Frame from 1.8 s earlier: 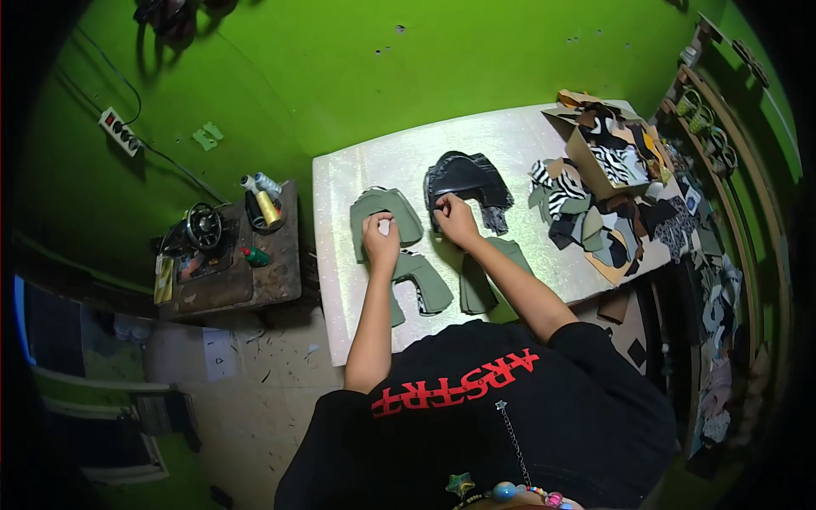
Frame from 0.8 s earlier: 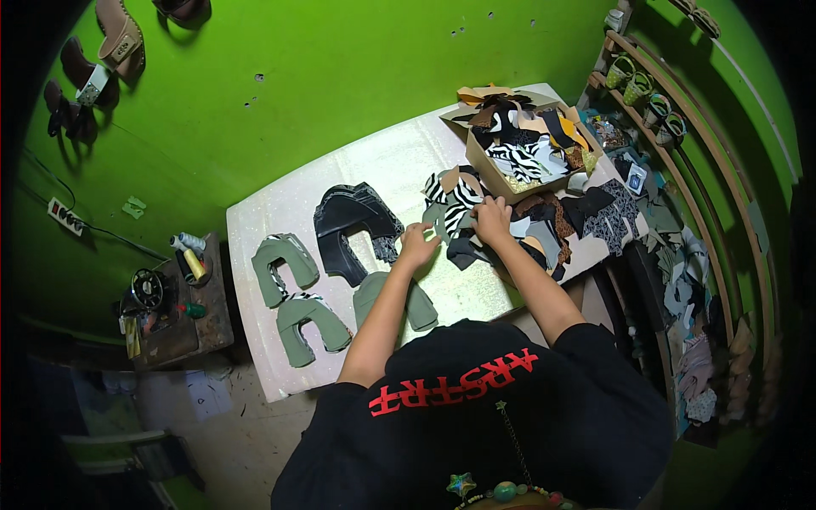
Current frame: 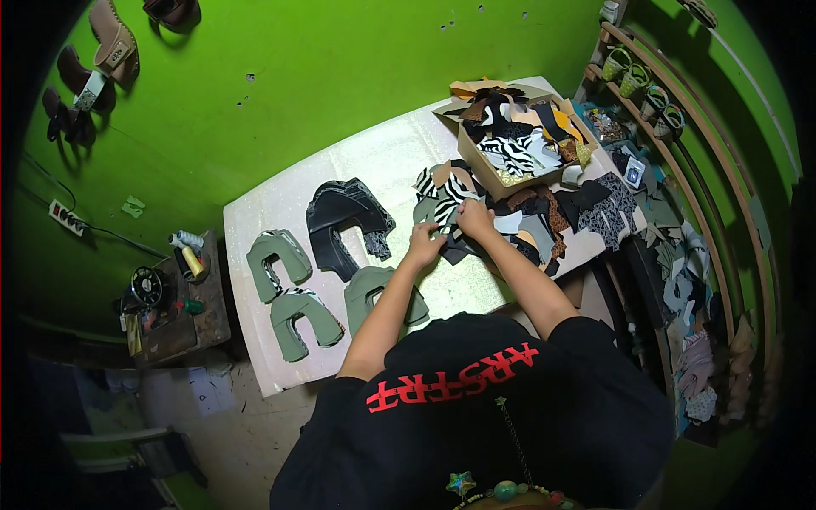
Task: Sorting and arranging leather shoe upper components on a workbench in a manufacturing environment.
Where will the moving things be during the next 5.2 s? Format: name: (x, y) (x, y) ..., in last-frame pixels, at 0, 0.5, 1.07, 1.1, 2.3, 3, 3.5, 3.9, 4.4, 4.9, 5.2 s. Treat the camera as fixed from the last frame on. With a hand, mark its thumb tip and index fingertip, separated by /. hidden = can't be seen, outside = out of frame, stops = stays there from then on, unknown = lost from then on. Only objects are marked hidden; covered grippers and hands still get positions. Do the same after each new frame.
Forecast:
small olive leather panel: (427, 210) (436, 210) (360, 232) (355, 236) (274, 247) (276, 243) (283, 239) (281, 239) (277, 241) stops
left hand: (445, 238)/(437, 228) (434, 218)/(430, 212) (363, 234)/(354, 221) (359, 239)/(349, 224) (268, 262)/(264, 262) (282, 255)/(261, 227) (286, 252)/(273, 230) (285, 246)/(273, 234) (286, 256)/(260, 229) (305, 257)/(275, 232) (297, 252)/(271, 228)
right hand: (462, 219)/(464, 210) (471, 175)/(465, 160) (373, 228)/(370, 216) (363, 230)/(362, 216) (287, 244)/(292, 238) (286, 241)/(290, 223) (290, 239)/(300, 224) (288, 237)/(301, 225) (291, 240)/(299, 224) (297, 252)/(299, 242) (325, 257)/(323, 254)

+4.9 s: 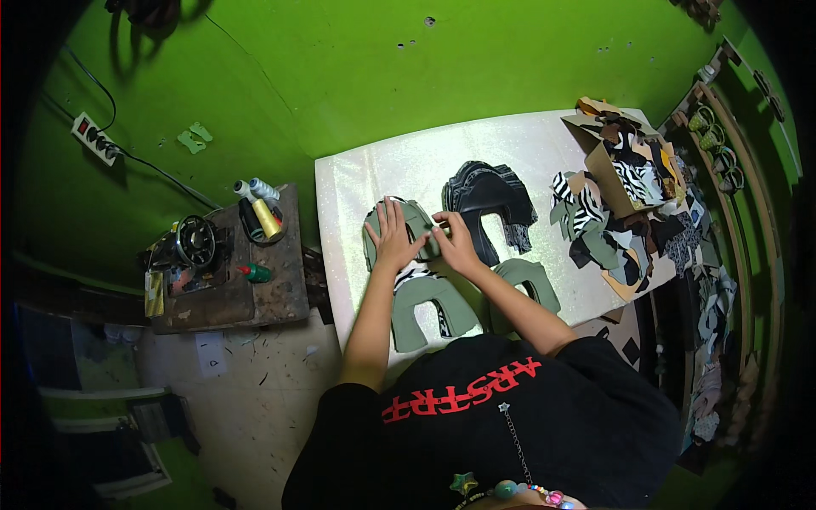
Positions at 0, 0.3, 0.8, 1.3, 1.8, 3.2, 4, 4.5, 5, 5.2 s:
olive U-shaped shoe upper: (599, 247) (599, 247) (599, 247) (599, 247) (608, 240) (614, 222) (463, 232) (415, 218) (393, 214) (393, 215)
left hand: (425, 237)/(393, 202) (427, 230)/(398, 197) (538, 242)/(546, 240) (597, 258)/(600, 253) (599, 268)/(594, 247) (608, 226)/(616, 229) (445, 239)/(459, 230) (388, 254)/(392, 249) (376, 250)/(374, 246) (375, 246)/(367, 242)
right hand: (435, 231)/(436, 220) (471, 242)/(468, 238) (569, 243)/(567, 239) (615, 252)/(619, 237) (627, 225)/(625, 223) (621, 214)/(618, 213) (478, 227)/(473, 222) (440, 206)/(437, 208) (414, 209)/(418, 206) (418, 210)/(420, 203)

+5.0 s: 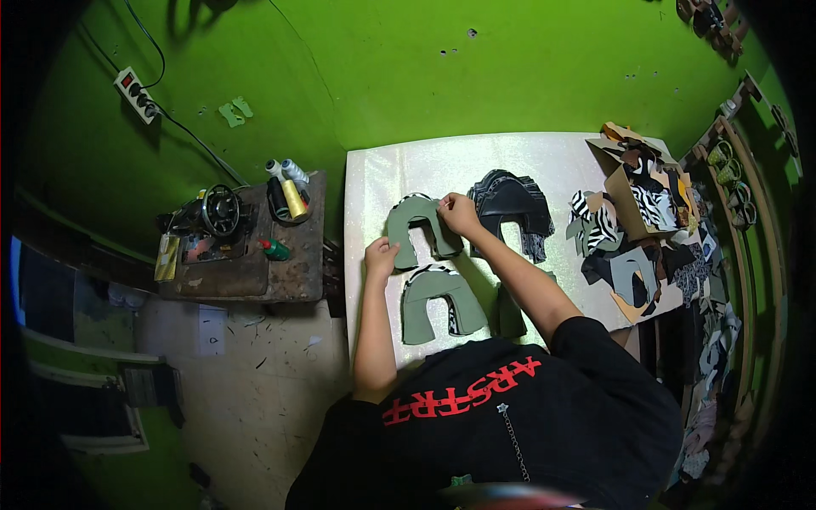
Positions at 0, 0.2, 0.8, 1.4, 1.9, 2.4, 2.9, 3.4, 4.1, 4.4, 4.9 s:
small olive leather strip: hidden hidden hidden (576, 232) (573, 234) (577, 233) (583, 245) (529, 249) (421, 226) (410, 214) (412, 213)
left hand: (397, 243)/(395, 240) (396, 240)/(389, 235) (453, 237)/(443, 224) (566, 251)/(567, 246) (571, 247)/(561, 235) (571, 237)/(561, 230) (575, 252)/(575, 246) (517, 255)/(518, 244) (406, 239)/(407, 225) (396, 227)/(396, 214) (399, 226)/(397, 215)
right hand: (439, 208)/(443, 207) (442, 211)/(445, 205) (521, 232)/(521, 227) (585, 256)/(586, 244) (586, 264)/(587, 244) (588, 260)/(593, 237) (586, 254)/(594, 234) (545, 248)/(543, 249) (440, 224)/(444, 216) (431, 214)/(427, 208) (433, 217)/(433, 210)

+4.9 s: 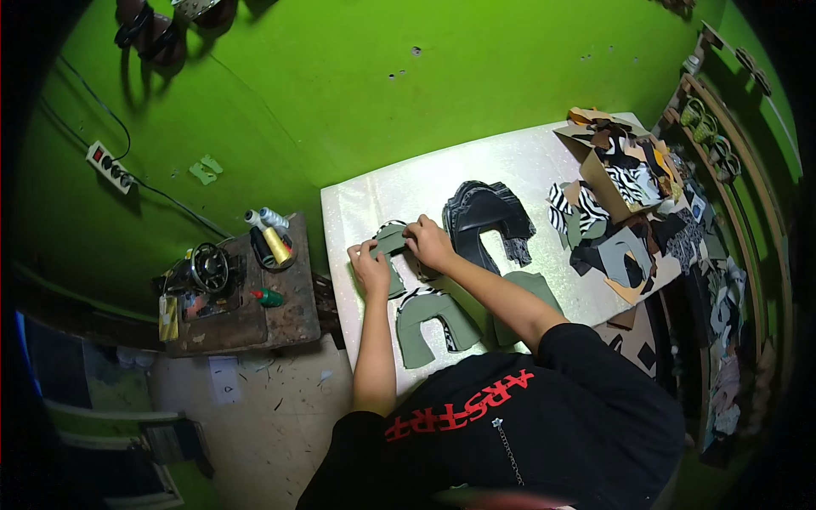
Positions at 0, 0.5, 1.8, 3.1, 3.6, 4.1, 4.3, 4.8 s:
zebra-print upper pieces: (630, 186) (630, 186) (630, 186) (615, 193) (606, 195) (601, 204) (602, 203) (615, 192)
white leather piece: hidden hidden hidden hidden hidden hidden (633, 169) (657, 166)
yellow and tan leather piece: hidden hidden (649, 174) (661, 165) (651, 155) (651, 155) (651, 155) hidden
left hand: (380, 255)/(375, 245) (459, 236)/(460, 229) (629, 190)/(629, 183) (612, 202)/(614, 191) (600, 202)/(600, 200) (592, 191)/(587, 191) (592, 192)/(587, 192) (610, 198)/(609, 190)
right hand: (410, 241)/(409, 235) (497, 241)/(493, 236) (626, 193)/(631, 169) (659, 162)/(663, 158) (643, 188)/(649, 174) (641, 185)/(645, 173) (651, 179)/(648, 176) (668, 173)/(665, 167)

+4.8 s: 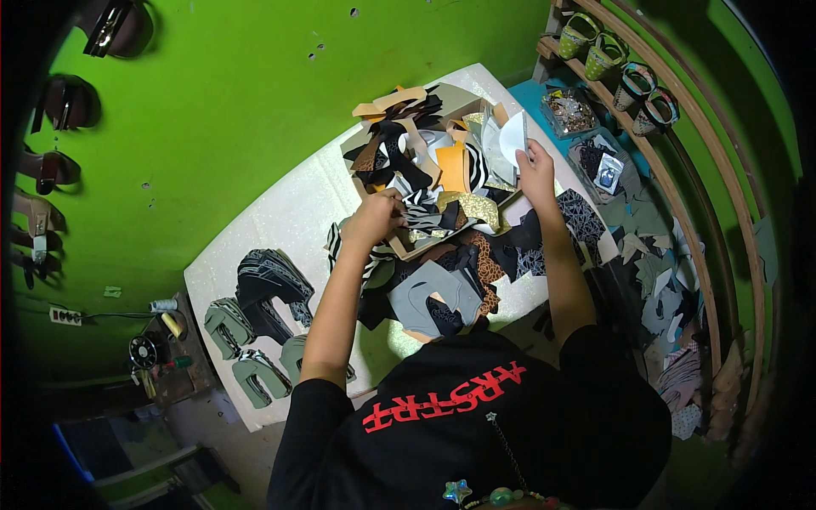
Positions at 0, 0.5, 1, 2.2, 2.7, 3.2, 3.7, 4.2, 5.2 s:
zebra-print upper pieces: (416, 212) (382, 196) (348, 254) (363, 259) (363, 253) (348, 246) (351, 244) (352, 248) (351, 251)
white leather piece: (513, 138) (514, 133) (405, 206) (452, 263) (403, 229) (397, 203) stops
left hand: (403, 225)/(401, 214) (365, 213)/(357, 206) (335, 271)/(329, 265) (343, 267)/(346, 258) (326, 259)/(328, 256) (381, 273)/(369, 254) (380, 281)/(365, 261) (366, 287)/(361, 279) (325, 261)/(336, 263)
right hand: (517, 152)/(515, 141) (515, 152)/(507, 134) (406, 215)/(408, 195) (456, 276)/(461, 262) (414, 244)/(411, 222) (370, 238)/(365, 230) (377, 244)/(379, 247) (380, 244)/(382, 240) (367, 243)/(370, 238)

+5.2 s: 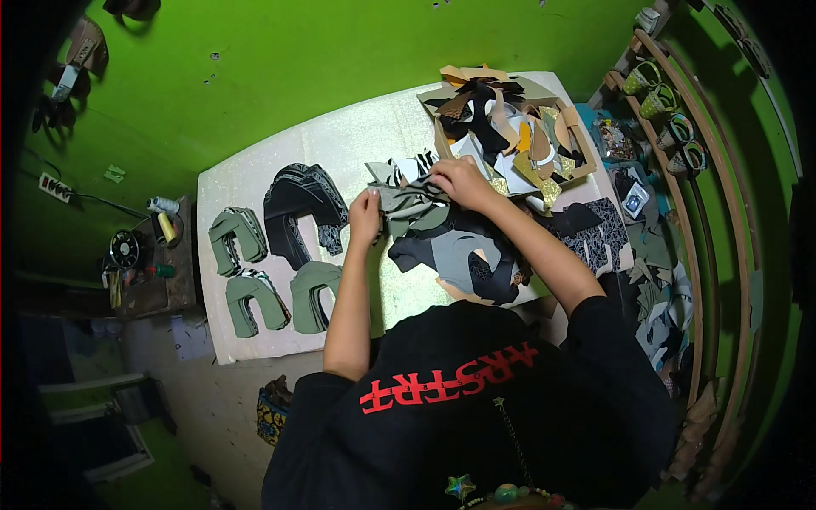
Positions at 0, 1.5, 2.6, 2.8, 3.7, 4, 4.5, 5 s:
zebra-print upper pieces: (408, 189) (428, 186) (446, 182) (446, 182) (446, 182) (446, 182) (446, 182) hidden
curved white leather piece: hidden hidden (583, 123) (564, 119) (565, 115) (565, 115) (565, 115) (555, 116)
gold glitter and white strips: (538, 178) (525, 173) (573, 179) (573, 179) (567, 175) (566, 193) (491, 252) (491, 252)
zebra-print curved strap: hidden hidden hidden hidden (470, 140) (473, 148) (406, 160) (410, 204)
left hand: (376, 192)/(384, 199) (395, 171)/(389, 173) (481, 170)/(460, 144) (477, 167)/(458, 142) (465, 140)/(455, 124) (463, 138)/(457, 127) (386, 156)/(366, 150) (382, 187)/(355, 178)
right hand: (433, 182)/(435, 179) (524, 186)/(533, 165) (586, 134)/(586, 123) (570, 134)/(576, 121) (573, 189)/(575, 188) (577, 197)/(575, 194) (552, 171)/(558, 159) (558, 115)/(563, 105)

